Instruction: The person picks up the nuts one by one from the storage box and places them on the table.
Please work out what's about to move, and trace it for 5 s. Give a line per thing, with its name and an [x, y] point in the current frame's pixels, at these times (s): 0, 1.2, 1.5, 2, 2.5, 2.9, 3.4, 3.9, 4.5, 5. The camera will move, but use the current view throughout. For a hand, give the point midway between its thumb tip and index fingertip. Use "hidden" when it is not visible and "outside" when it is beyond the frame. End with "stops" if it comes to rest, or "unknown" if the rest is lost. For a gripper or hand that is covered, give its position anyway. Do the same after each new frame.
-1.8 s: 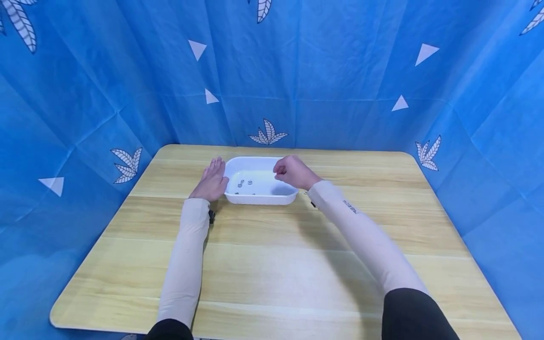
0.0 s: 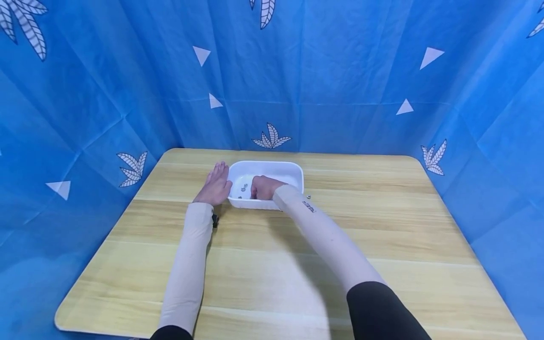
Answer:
right hand: [250, 202] [253, 195] [253, 194] [254, 192] [256, 192] [257, 192] [260, 194] [261, 194] [265, 193] [268, 192]

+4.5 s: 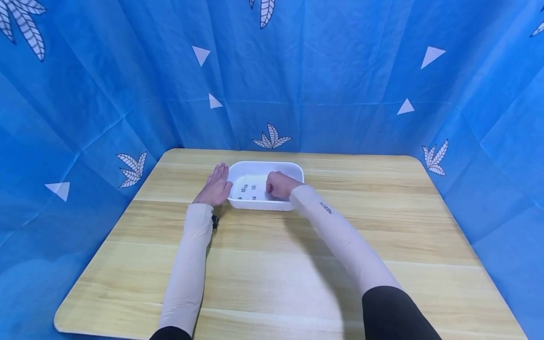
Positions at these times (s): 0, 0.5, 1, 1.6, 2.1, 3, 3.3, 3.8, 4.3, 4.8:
small metal hex nut: [268, 193] [271, 192] [275, 190] [279, 189] [288, 186] [305, 183] [310, 184] [314, 190] [313, 195] [312, 195]
right hand: [265, 194] [268, 193] [271, 192] [277, 191] [284, 186] [300, 182] [306, 183] [312, 190] [310, 198] [309, 197]

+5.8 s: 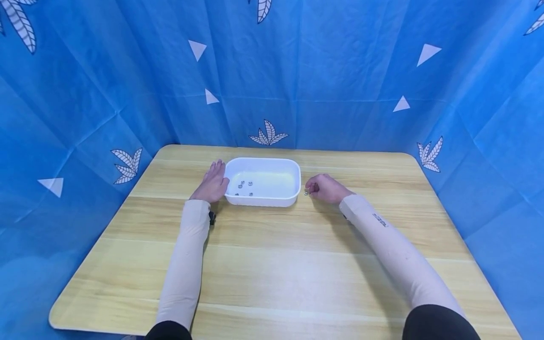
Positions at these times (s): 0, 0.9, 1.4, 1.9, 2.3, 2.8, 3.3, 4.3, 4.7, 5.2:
right hand: [306, 194] [305, 194] [308, 177] [295, 162] [277, 169] [267, 183] [268, 190] [267, 192] [264, 193] [256, 193]

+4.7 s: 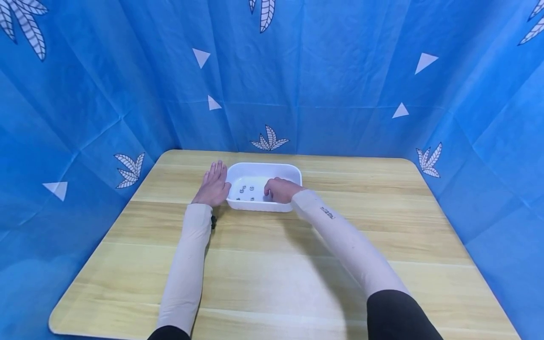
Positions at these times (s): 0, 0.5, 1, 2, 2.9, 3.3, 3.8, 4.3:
right hand: [265, 197] [258, 198] [251, 198] [246, 199] [251, 195] stops

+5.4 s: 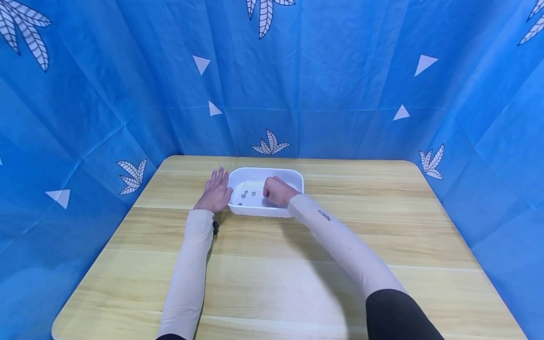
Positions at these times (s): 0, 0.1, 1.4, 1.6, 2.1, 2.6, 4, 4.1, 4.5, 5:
small metal hex nut: [265, 197] [266, 197] [283, 194] [285, 193] [290, 191] [298, 189] [317, 197] [317, 199] stops
right hand: [262, 198] [263, 197] [279, 194] [281, 193] [286, 191] [294, 188] [314, 197] [314, 199] [313, 204] [313, 204]

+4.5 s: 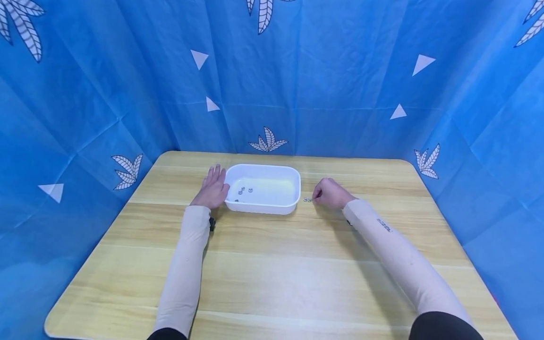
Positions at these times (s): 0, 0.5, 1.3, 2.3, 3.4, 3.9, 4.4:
right hand: [310, 201] [310, 202] [309, 202] [308, 194] [277, 188] [274, 202] [264, 206]

